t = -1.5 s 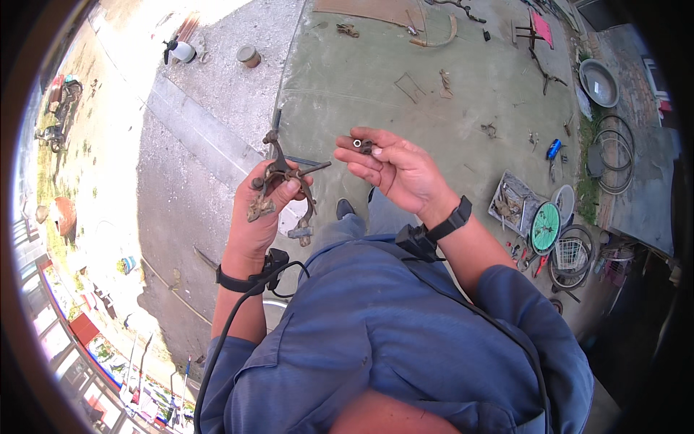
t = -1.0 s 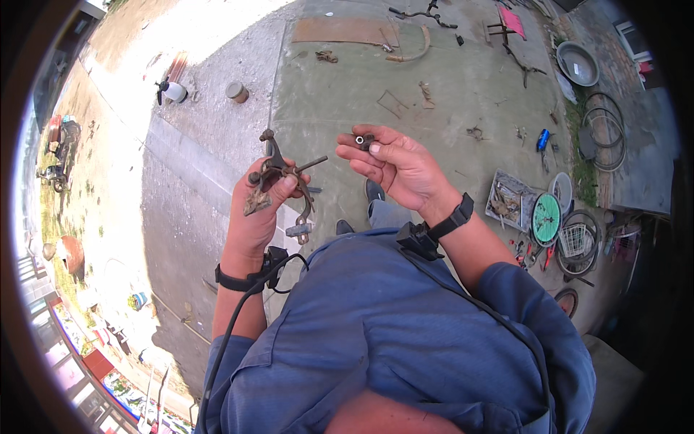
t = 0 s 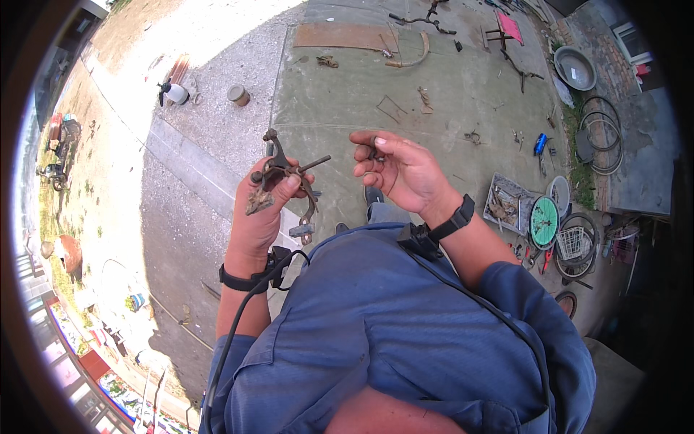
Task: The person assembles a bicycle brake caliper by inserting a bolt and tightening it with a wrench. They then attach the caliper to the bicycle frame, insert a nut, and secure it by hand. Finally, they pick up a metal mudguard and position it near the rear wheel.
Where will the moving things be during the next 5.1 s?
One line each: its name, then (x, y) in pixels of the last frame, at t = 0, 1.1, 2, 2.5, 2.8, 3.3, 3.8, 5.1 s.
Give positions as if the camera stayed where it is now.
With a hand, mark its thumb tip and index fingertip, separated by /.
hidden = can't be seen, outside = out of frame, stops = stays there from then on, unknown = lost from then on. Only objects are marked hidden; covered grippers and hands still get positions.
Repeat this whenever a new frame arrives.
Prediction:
rusty bicycle brake caliper: (282, 170) (279, 169) (284, 173) (282, 166) (282, 148) (309, 162) (308, 167) (284, 168)
small metal nut and washers: (375, 153) (362, 153) (346, 161) (356, 148) (349, 144) (346, 142) (358, 149) (342, 149)
left hand: (296, 177)/(294, 162) (295, 174)/(294, 160) (300, 180)/(297, 165) (299, 170)/(301, 158) (298, 151)/(302, 139) (339, 153)/(319, 144) (338, 153)/(318, 147) (321, 161)/(300, 149)
right hand: (380, 141)/(356, 138) (367, 146)/(352, 142) (356, 162)/(341, 151) (371, 133)/(351, 133) (367, 124)/(346, 126) (362, 123)/(343, 125) (364, 127)/(347, 129) (352, 158)/(345, 140)

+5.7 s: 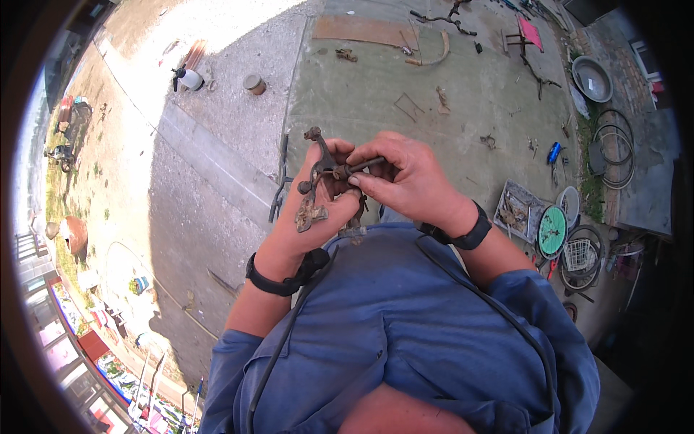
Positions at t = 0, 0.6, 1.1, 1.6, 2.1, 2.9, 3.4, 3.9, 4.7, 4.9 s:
rusty bicycle brake caliper: (329, 169) (323, 169) (339, 165) (430, 121) (531, 120) (590, 70) (576, 29) outside outside outside
left hand: (355, 186)/(350, 151) (352, 190)/(341, 136) (365, 185)/(357, 133) (446, 139)/(444, 102) (533, 132)/(538, 115) (592, 75)/(591, 69) (580, 35)/(576, 29) outside outside outside
right hand: (358, 180)/(354, 162) (353, 181)/(347, 163) (370, 179)/(360, 159) (456, 133)/(451, 117) (539, 135)/(537, 125) (593, 85)/(592, 80) (599, 63)/(595, 63) (570, 20)/(567, 21) outside outside

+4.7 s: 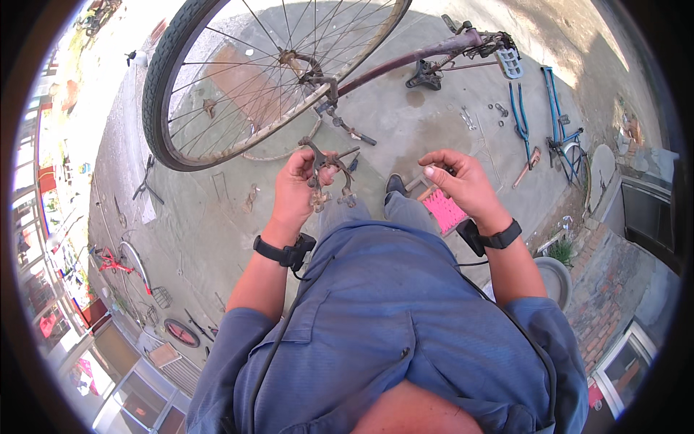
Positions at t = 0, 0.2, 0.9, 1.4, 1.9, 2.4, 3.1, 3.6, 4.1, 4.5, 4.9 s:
rusty bicycle brake caliper: (323, 161) (325, 160) (337, 148) (339, 142) (338, 139) (341, 137) (317, 119) (320, 111) (320, 110) (317, 109) (313, 107)
left hand: (333, 173)/(325, 156) (334, 166)/(326, 152) (344, 150)/(335, 144) (343, 140)/(335, 138) (346, 137)/(340, 135) (347, 136)/(342, 134) (319, 118)/(316, 117) (317, 108)/(314, 106) (320, 108)/(319, 107) (315, 107)/(314, 105) (311, 102)/(310, 101)
right hand: (427, 171)/(421, 166) (417, 150)/(412, 147) (383, 110)/(383, 112) (364, 107)/(363, 107) (368, 104)/(364, 104) (376, 108)/(370, 105) (348, 94)/(342, 88) (342, 93)/(335, 84) stops

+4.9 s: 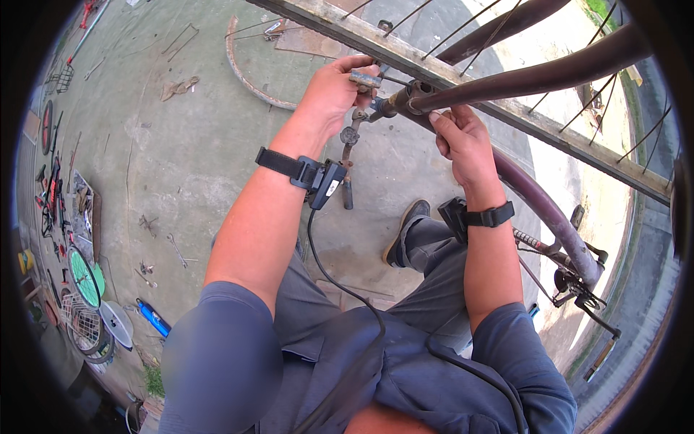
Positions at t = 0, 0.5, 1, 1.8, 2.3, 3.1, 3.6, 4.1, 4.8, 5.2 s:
rusty bicycle brake caliper: (370, 78) (371, 76) (368, 79) (369, 79) (369, 79) (388, 85) (394, 86) (405, 86) (413, 83) (412, 87)
left hand: (378, 68)/(376, 66) (379, 61)/(381, 64) (375, 61)/(379, 63) (374, 65)/(378, 65) (374, 66)/(378, 67) (391, 73)/(392, 72) (396, 69)/(394, 72) (398, 78)/(396, 76) stops

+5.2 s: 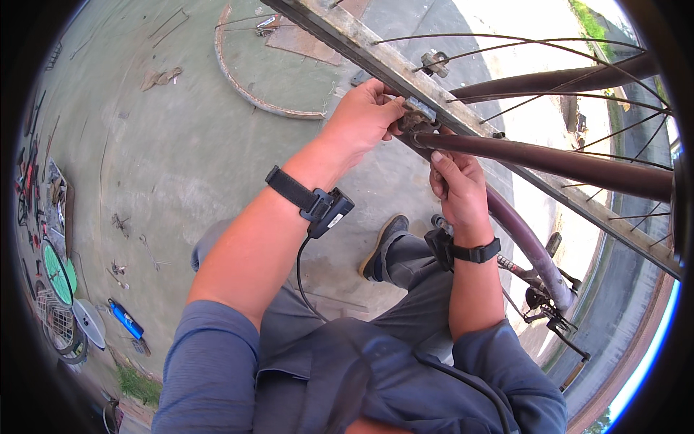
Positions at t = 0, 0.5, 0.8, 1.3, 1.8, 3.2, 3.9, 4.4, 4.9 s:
rusty bicycle brake caliper: (415, 113) (403, 109) (400, 108) (399, 106) (396, 107) (398, 115) (382, 105) stops
left hand: (407, 99)/(405, 99) (396, 100)/(398, 97) (397, 98)/(395, 94) (390, 103)/(396, 98) (394, 100)/(398, 96) (392, 108)/(400, 98) (383, 101)/(389, 95) stops
right hand: (436, 154)/(431, 136) (428, 152)/(424, 135) (427, 153)/(423, 131) (428, 151)/(425, 131) (428, 151)/(425, 129) (437, 149)/(429, 130) (449, 161)/(440, 139) (450, 157)/(438, 140) (461, 155)/(450, 138)

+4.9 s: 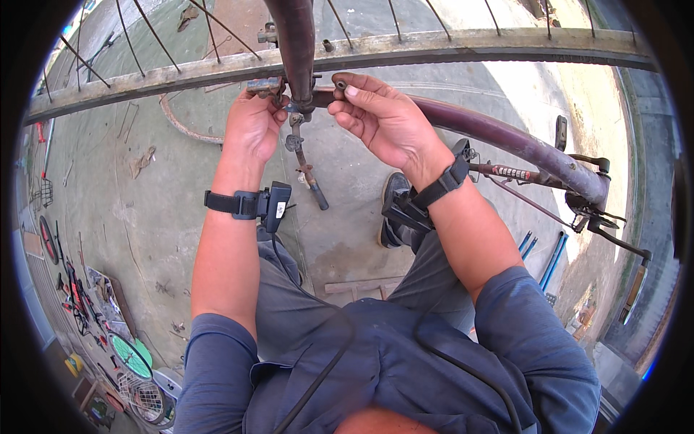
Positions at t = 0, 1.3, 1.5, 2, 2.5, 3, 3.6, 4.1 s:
right hand: (352, 88)/(335, 80) (319, 85)/(332, 81) (321, 86)/(332, 79) (319, 85)/(322, 77) (313, 82)/(319, 74) (315, 83)/(317, 73) (314, 84)/(316, 78) (339, 112)/(330, 94)

